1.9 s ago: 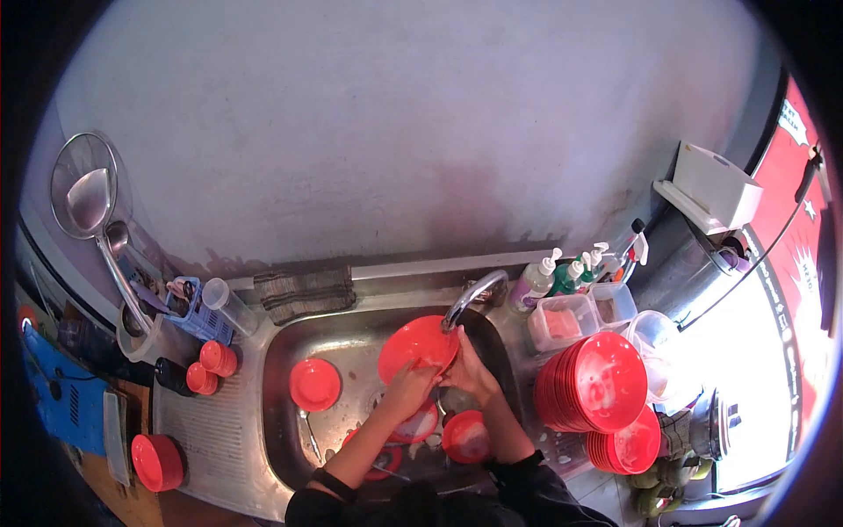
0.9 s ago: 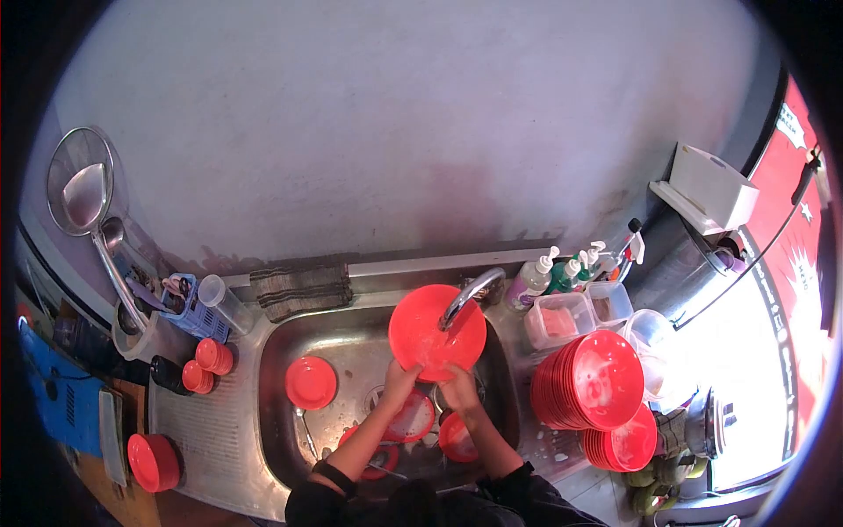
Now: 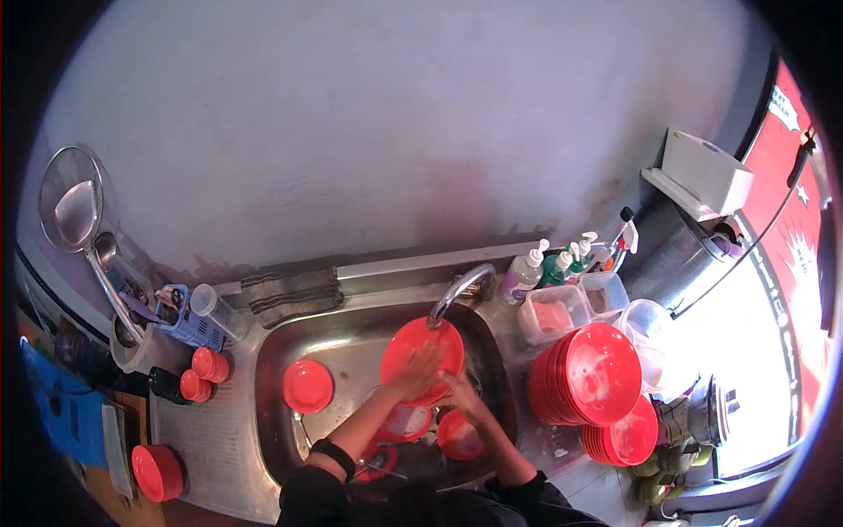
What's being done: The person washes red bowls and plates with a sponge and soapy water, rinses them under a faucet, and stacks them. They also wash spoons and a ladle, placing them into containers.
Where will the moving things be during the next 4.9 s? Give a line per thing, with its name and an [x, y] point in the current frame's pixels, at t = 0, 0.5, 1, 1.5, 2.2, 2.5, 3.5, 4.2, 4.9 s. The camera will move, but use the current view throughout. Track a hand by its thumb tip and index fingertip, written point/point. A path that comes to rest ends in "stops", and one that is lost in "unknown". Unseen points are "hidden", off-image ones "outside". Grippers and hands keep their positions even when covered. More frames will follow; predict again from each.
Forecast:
large red bowl: [423, 358] [429, 337] [431, 355] [406, 351] [429, 352] [443, 354] [428, 391] [224, 450] [190, 452]
left hand: [444, 377]/[447, 347] [435, 378]/[432, 362] [403, 357]/[405, 329] [400, 369]/[380, 335] [435, 361]/[437, 333] [405, 330]/[405, 321] [416, 391]/[419, 381] [250, 487]/[248, 479] [215, 472]/[207, 462]
right hand: [438, 376]/[449, 351] [445, 358]/[460, 342] [460, 361]/[461, 348] [437, 357]/[428, 357] [461, 347]/[441, 343] [483, 345]/[462, 338] [468, 384]/[455, 387] [554, 414]/[556, 392] [586, 412]/[589, 400]

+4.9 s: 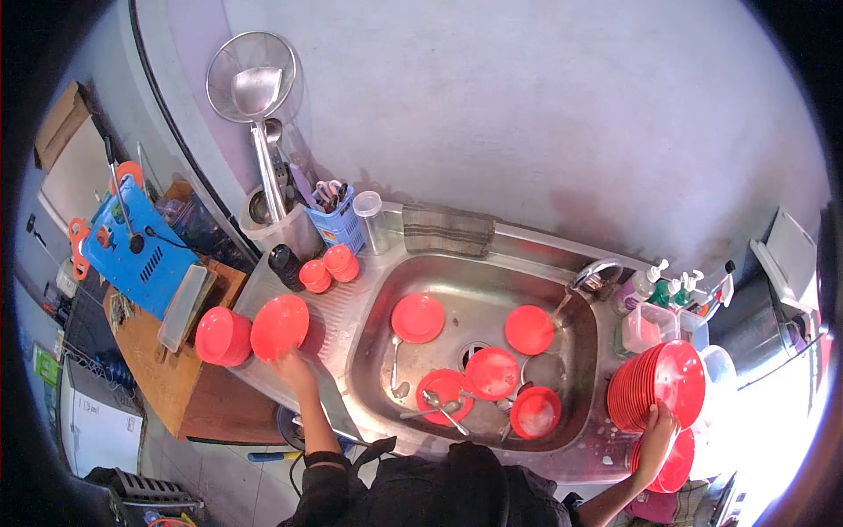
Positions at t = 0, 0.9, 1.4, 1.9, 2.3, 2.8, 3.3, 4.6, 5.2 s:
large red bowl: [678, 383] [681, 383] [702, 348] [634, 311] [516, 328] [550, 306] [548, 327] [537, 312] [528, 318]
stack of small red dishes: [223, 337] [223, 337] [224, 337] [227, 322] [241, 296] [245, 291] [252, 283] stops
left hand: [296, 354]/[293, 343] [299, 348]/[294, 335] [215, 357]/[208, 374] [221, 329]/[225, 333] [236, 301]/[238, 304] [234, 295]/[228, 304] [369, 291]/[349, 267] [526, 324]/[529, 316] [544, 358]/[547, 350]
right hand: [657, 408]/[660, 402] [661, 409]/[670, 403] [669, 392]/[678, 382] [602, 373]/[609, 358] [529, 366]/[523, 356] [563, 311]/[559, 302] [576, 342]/[569, 328] [568, 319]/[545, 316] [547, 340]/[543, 333]

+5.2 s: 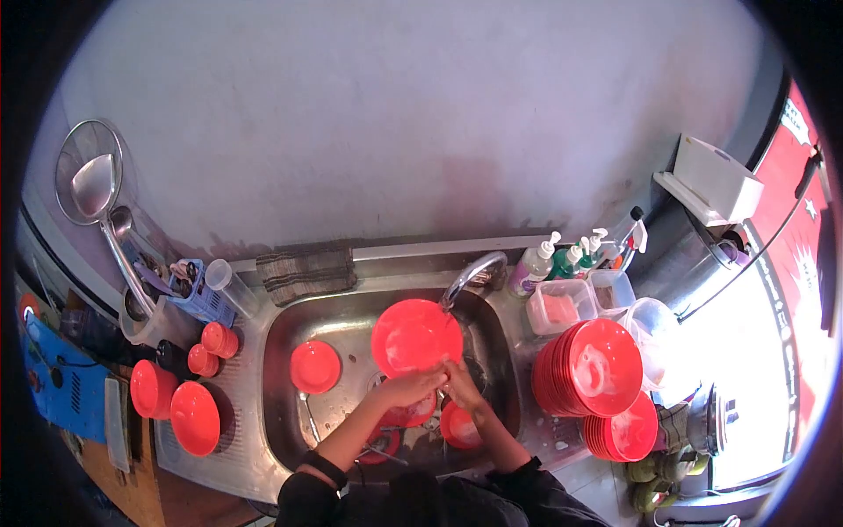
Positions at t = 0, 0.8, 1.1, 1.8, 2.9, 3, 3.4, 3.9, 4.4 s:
large red bowl: [416, 340] [446, 334] [419, 347] [430, 332] [446, 358] [449, 354] [461, 348] [393, 364] [245, 410]
left hand: [444, 382]/[448, 368] [370, 363]/[372, 364] [367, 357]/[374, 356] [355, 361]/[361, 359] [405, 340]/[418, 341] [414, 341]/[426, 346] [418, 340]/[426, 339] [403, 393]/[401, 383] [266, 454]/[265, 449]
right hand: [444, 358]/[440, 349] [469, 347]/[474, 331] [449, 354]/[448, 340] [462, 337]/[458, 324] [493, 345]/[477, 339] [498, 345]/[486, 343] [509, 344]/[499, 344] [505, 380]/[502, 361] [582, 389]/[593, 369]

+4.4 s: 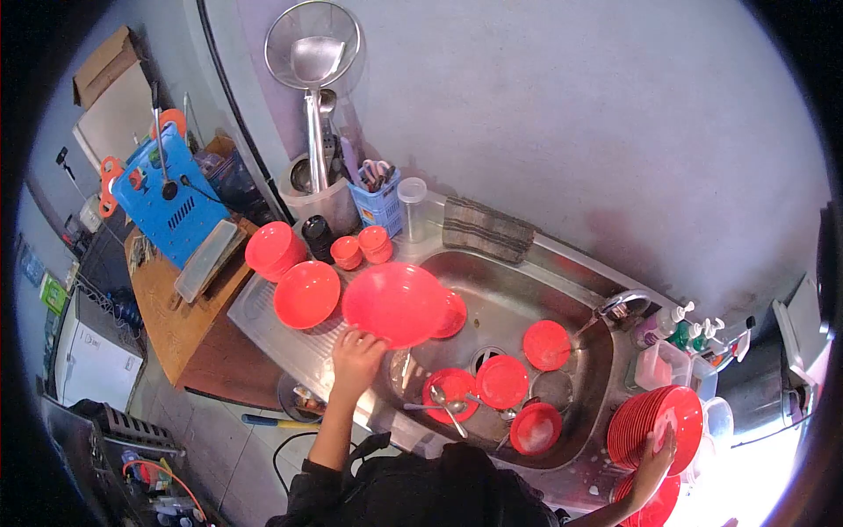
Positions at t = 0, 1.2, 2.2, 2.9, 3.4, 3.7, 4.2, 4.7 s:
large red bowl: [394, 306] [307, 294] stops
large red bowl: [678, 430] [628, 372] [577, 337] [575, 336] [557, 328] [572, 335] [575, 339] [575, 354]
left hand: [385, 352]/[387, 347] [373, 317]/[369, 301] [457, 360]/[466, 357] [457, 362]/[467, 358] [488, 372]/[497, 366] unknown
right hand: [656, 435]/[670, 424] [605, 430]/[608, 414] [603, 352]/[596, 339] [605, 351]/[597, 337] [556, 363]/[555, 352] [571, 369]/[570, 358] [576, 371]/[575, 362] [569, 383]/[570, 376]

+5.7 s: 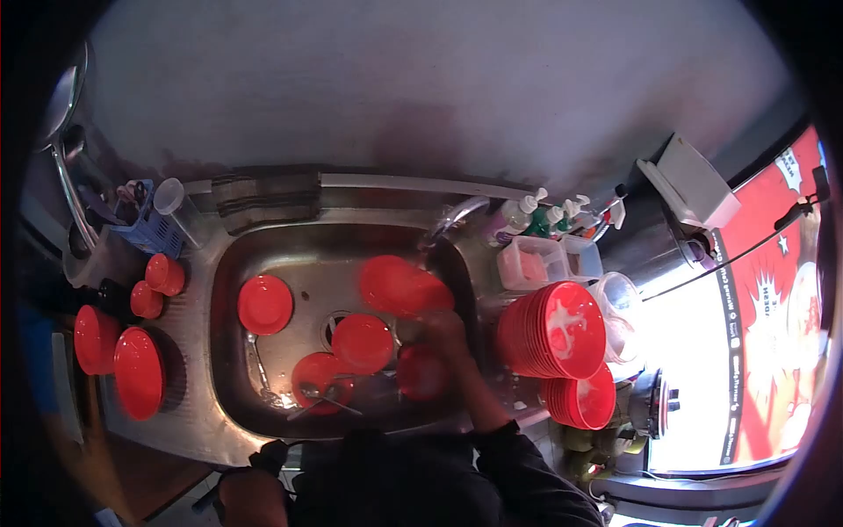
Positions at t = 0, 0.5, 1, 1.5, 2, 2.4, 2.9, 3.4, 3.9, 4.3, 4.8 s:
large red bowl: [416, 295] [399, 272] [416, 264] [412, 288] [399, 286] [408, 278] [385, 335] [229, 340] [134, 391] [136, 376] [138, 373]
large red bowl: [574, 331] [574, 331] [574, 331] [574, 331] [574, 331] [574, 331] [574, 331] [574, 331] [578, 330] [576, 330] [577, 313]
right hand: [422, 324]/[420, 317] [418, 309]/[415, 301] [444, 274]/[439, 270] [445, 297]/[430, 287] [448, 286]/[419, 284] [419, 311]/[430, 293] [423, 341]/[419, 315] [552, 355]/[570, 326] [560, 371]/[564, 356] [567, 374]/[568, 362] [572, 374]/[573, 362]

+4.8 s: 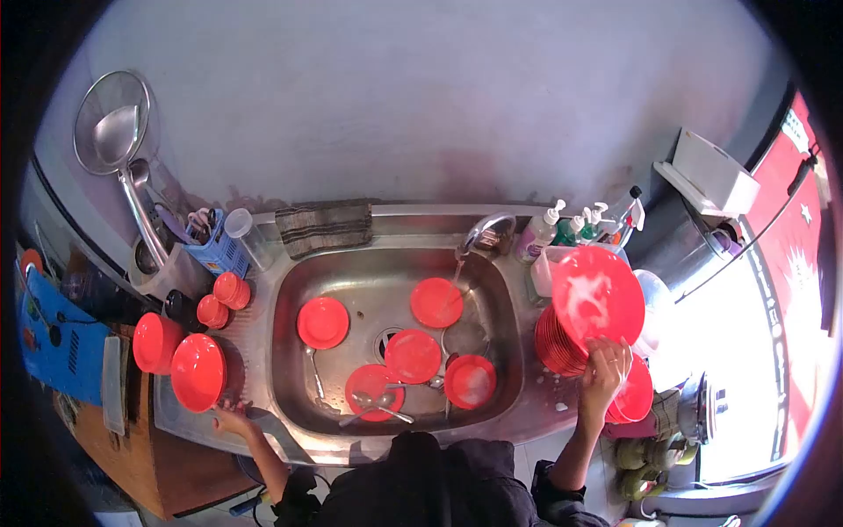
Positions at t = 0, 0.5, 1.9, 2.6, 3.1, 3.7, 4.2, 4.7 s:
large red bowl: [597, 300] [446, 317] [456, 295] [442, 305] [440, 287] [439, 273] [431, 286] [444, 300]
left hand: [214, 399]/[214, 409] [322, 345]/[315, 334] [374, 358]/[378, 354] [417, 330]/[419, 321] [400, 323]/[397, 301] [437, 385]/[449, 378] [438, 379]/[451, 373] [406, 337]/[410, 331]
right hand: [595, 355]/[595, 343] [460, 333]/[460, 327] [487, 294]/[472, 286] [471, 291]/[447, 293] [462, 304]/[461, 289] [444, 302]/[453, 284] [434, 312]/[447, 297] [455, 326]/[468, 307]

